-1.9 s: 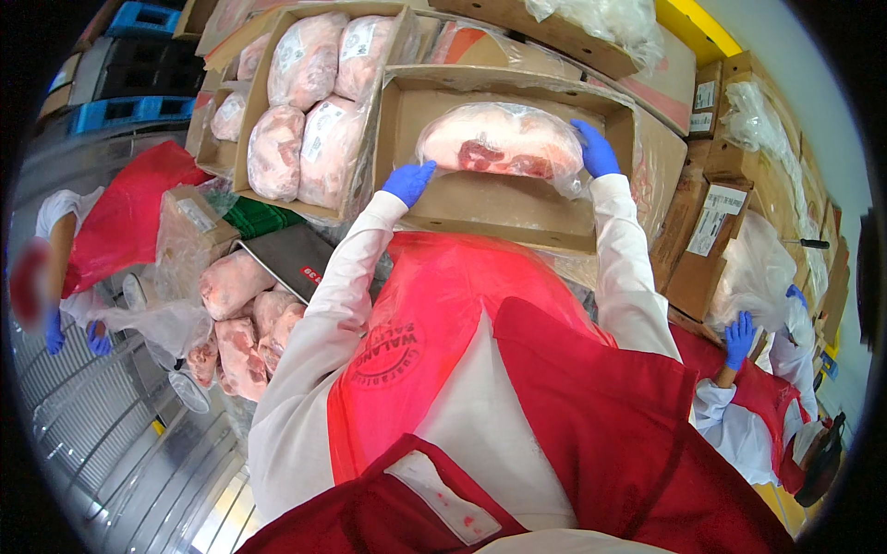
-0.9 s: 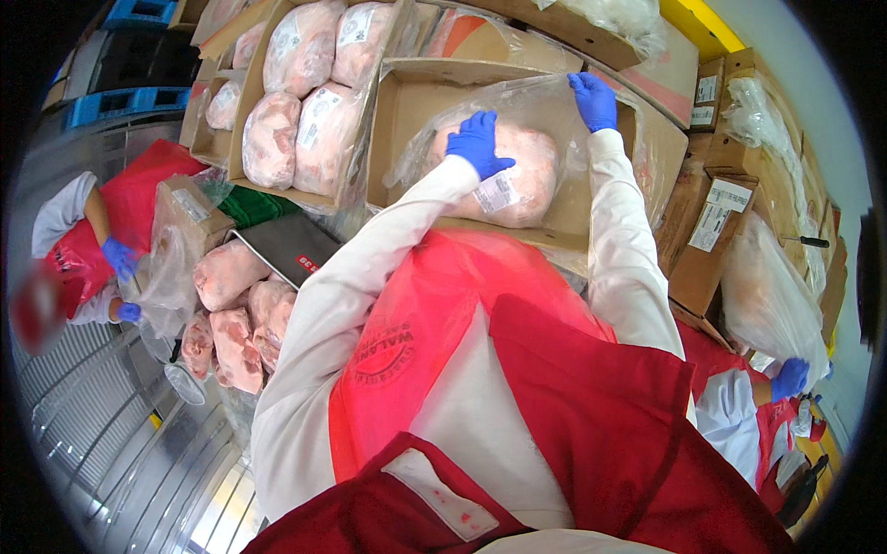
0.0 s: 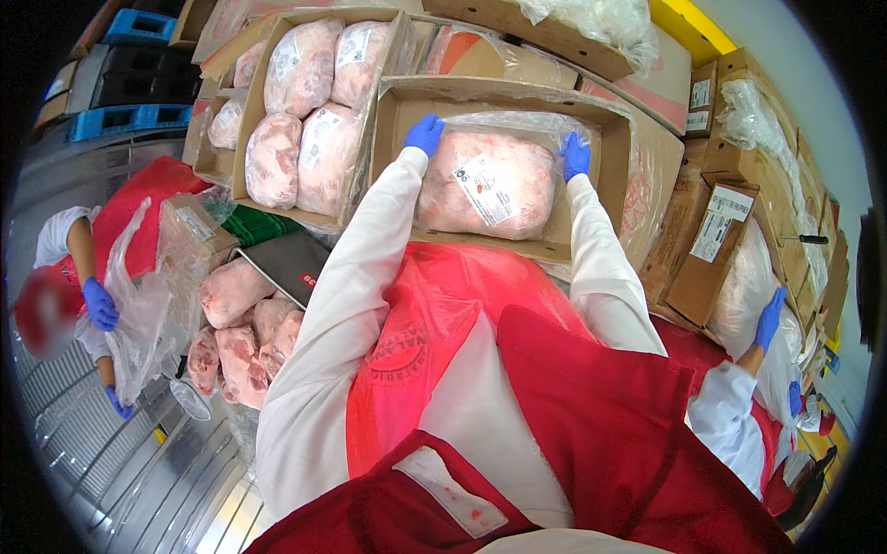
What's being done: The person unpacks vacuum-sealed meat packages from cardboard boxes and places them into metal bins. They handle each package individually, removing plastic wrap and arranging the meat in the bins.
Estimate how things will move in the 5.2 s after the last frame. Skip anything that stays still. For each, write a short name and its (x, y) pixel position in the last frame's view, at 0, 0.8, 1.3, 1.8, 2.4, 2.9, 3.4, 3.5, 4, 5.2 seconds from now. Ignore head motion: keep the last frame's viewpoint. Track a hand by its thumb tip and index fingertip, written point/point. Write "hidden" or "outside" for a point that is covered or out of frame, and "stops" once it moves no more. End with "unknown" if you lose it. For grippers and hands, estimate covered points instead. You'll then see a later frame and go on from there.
large raw pork cut: (486, 184) (496, 177) (501, 158) (500, 164) (508, 176) (504, 176) (501, 172) (499, 170) (498, 173) (494, 178)
clear plastic wrap: (506, 132) (481, 71) (509, 68) (504, 68) (539, 101) (541, 105) (498, 104) (495, 101) (486, 101) (479, 105)
left hand: (441, 124)/(435, 125) outside (445, 143)/(454, 127) (472, 121)/(482, 112) (496, 121)/(495, 120) (490, 113)/(488, 112) (388, 118)/(384, 113) (424, 132)/(422, 121) (450, 165)/(442, 168) (416, 156)/(413, 160)
right hand: (564, 132)/(560, 136) (679, 46)/(671, 54) (603, 145)/(610, 130) (540, 149)/(540, 139) (601, 205)/(605, 209) (539, 175)/(552, 164) (609, 199)/(621, 188) (595, 176)/(612, 158) (564, 152)/(569, 144) (570, 153)/(575, 160)

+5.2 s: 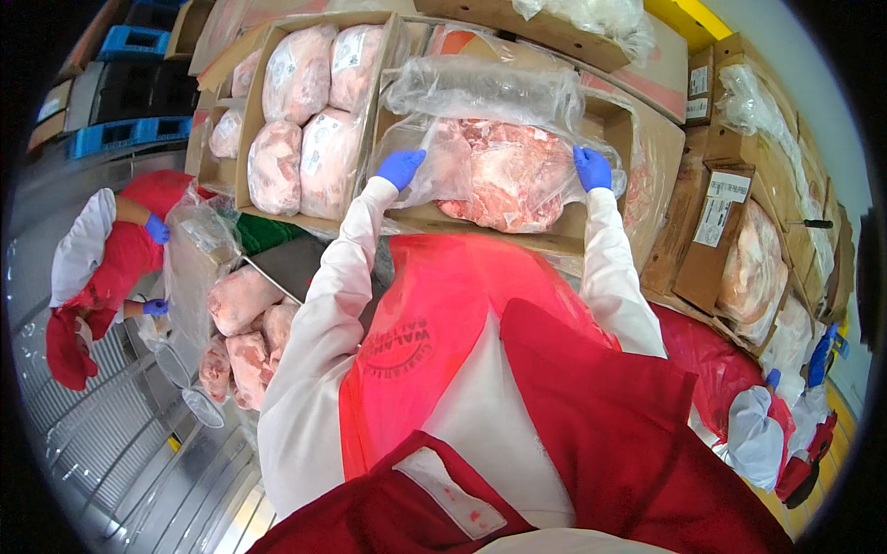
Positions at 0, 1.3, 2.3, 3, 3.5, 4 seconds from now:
large raw pork cut: (502, 175) (510, 170) (482, 164) (488, 169) (491, 163) (496, 163)
clear plastic wrap: (485, 102) (510, 110) (505, 82) (502, 94) (500, 79) (509, 87)
left hand: (424, 154)/(421, 158) (410, 117)/(405, 133) (432, 102)/(423, 109) (406, 81)/(408, 97) (372, 42)/(384, 51) (444, 156)/(427, 164)
right hand: (578, 149)/(583, 156) (634, 162)/(625, 169) (560, 142)/(572, 137) (633, 98)/(621, 112) (638, 76)/(630, 67) (490, 169)/(506, 159)

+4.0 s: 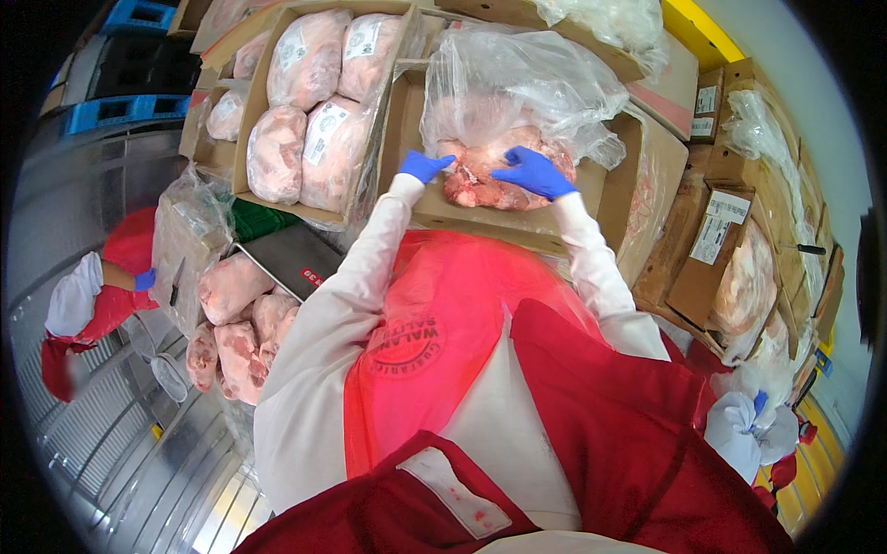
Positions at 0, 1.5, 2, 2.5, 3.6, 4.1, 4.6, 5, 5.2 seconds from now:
large raw pork cut: (502, 166) (506, 155) (500, 173) (498, 157) (536, 177) (536, 177) (503, 184) (525, 196) (535, 196)
clear plastic wrap: (520, 90) (539, 87) (527, 80) (519, 75) (559, 82) (525, 73) (510, 75) (556, 83) (580, 86)
left hand: (449, 155)/(430, 162) (484, 151)/(473, 104) (470, 145)/(461, 111) (419, 107)/(421, 110) (453, 38)/(454, 49) (547, 142)/(549, 131) (501, 146)/(496, 104) (550, 149)/(555, 134) (571, 168)/(572, 160)
right hand: (497, 172)/(512, 163) (506, 99)/(501, 101) (510, 82)/(506, 87) (552, 154)/(591, 115) (659, 129)/(668, 113) (520, 118)/(524, 101) (532, 88)/(529, 68) (569, 100)/(584, 70) (623, 91)/(638, 61)

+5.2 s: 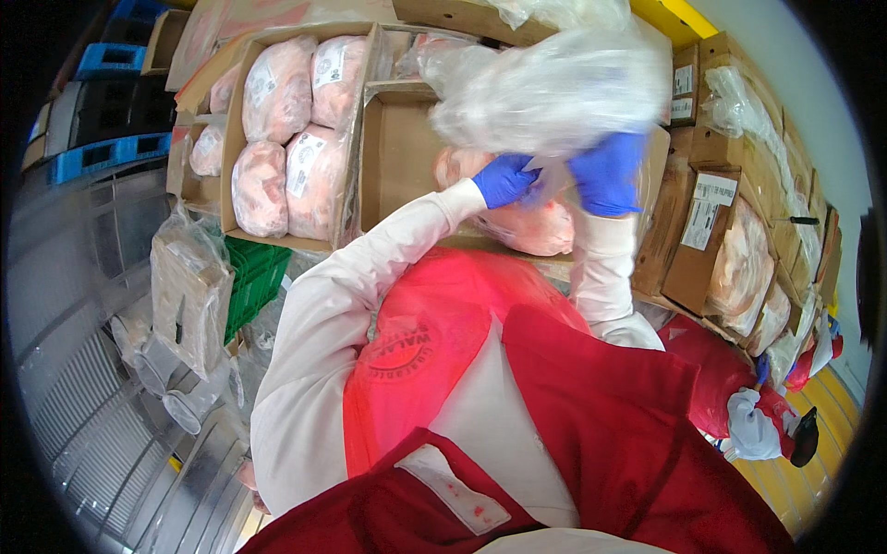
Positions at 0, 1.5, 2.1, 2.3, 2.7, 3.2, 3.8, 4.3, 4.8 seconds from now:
large raw pork cut: (516, 211) (493, 184) (534, 151) (548, 149) (541, 146) stops
clear plastic wrap: (547, 97) outside (582, 24) stops
white printed label: hidden hidden (516, 181) (555, 148) (554, 147) (552, 146) (550, 148) (551, 146) (550, 154)
shallow open cardboard box: (488, 177) (488, 177) (488, 177) (488, 177) (499, 153) (504, 149) stops
left hand: (550, 178)/(551, 169) (476, 217)/(488, 159) (544, 165)/(556, 120) (502, 185)/(523, 152) (434, 209)/(432, 198) (425, 204)/(421, 205) stops
right hand: (591, 99)/(605, 64) outside (593, 175)/(603, 162) (562, 185)/(577, 165) (556, 137)/(564, 115) (556, 134)/(555, 117) (549, 117)/(552, 110) (551, 120)/(555, 110) (540, 127)/(540, 129)

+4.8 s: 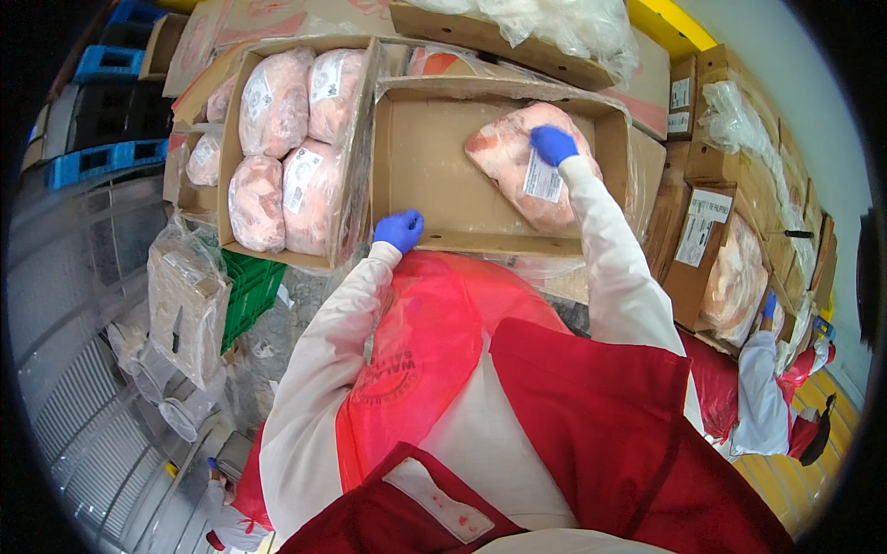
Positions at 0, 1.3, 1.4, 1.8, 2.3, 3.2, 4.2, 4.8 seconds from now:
large raw pork cut: (529, 163) (529, 163) (529, 163) (529, 163) (529, 163) (529, 172) (539, 204) (585, 276)
white printed label: (543, 175) outside outside hidden hidden hidden hidden hidden
shallow open cardboard box: (496, 169) (494, 163) (490, 162) (502, 168) (498, 170) (471, 194) (518, 190) (610, 247)
left hand: (421, 219)/(416, 220) (423, 220)/(418, 220) (422, 219)/(418, 219) (394, 186)/(378, 161) (448, 187)/(442, 162) (392, 257)/(394, 249) (370, 150)/(364, 148) (633, 171)/(637, 158)
right hand: (533, 144)/(533, 146) outside outside (605, 146)/(621, 138) (595, 188)/(605, 182) (523, 208)/(523, 187) (539, 305)/(536, 308) (529, 341)/(528, 341)

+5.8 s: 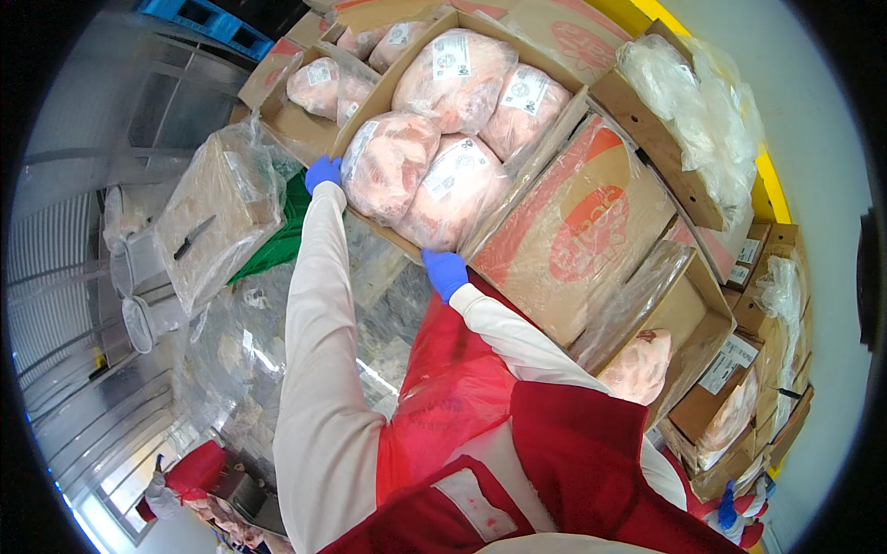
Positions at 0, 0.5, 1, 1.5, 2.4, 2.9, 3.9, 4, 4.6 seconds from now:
cardboard box of wrapped pork cuts: (455, 136) (507, 185) (538, 224) stops
plastic-wrapped pork cut: (388, 166) (520, 257) (572, 293) (583, 286) (590, 290) (590, 298) (585, 311) (584, 310) (609, 317)
left hand: (340, 159)/(327, 164) (499, 323)/(496, 324) (551, 262)/(545, 249) (541, 230)/(535, 239) (532, 210)/(515, 222) (546, 306)/(554, 266) (592, 285)/(578, 285) (584, 304)/(573, 300) (599, 326)/(599, 286)
right hand: (428, 262)/(431, 261) (617, 260)/(618, 260) (584, 259)/(586, 243) (592, 333)/(594, 324) (511, 277)/(517, 272) (583, 254)/(591, 245) (620, 351)/(619, 353) (620, 348)/(614, 345) (655, 290)/(648, 283)

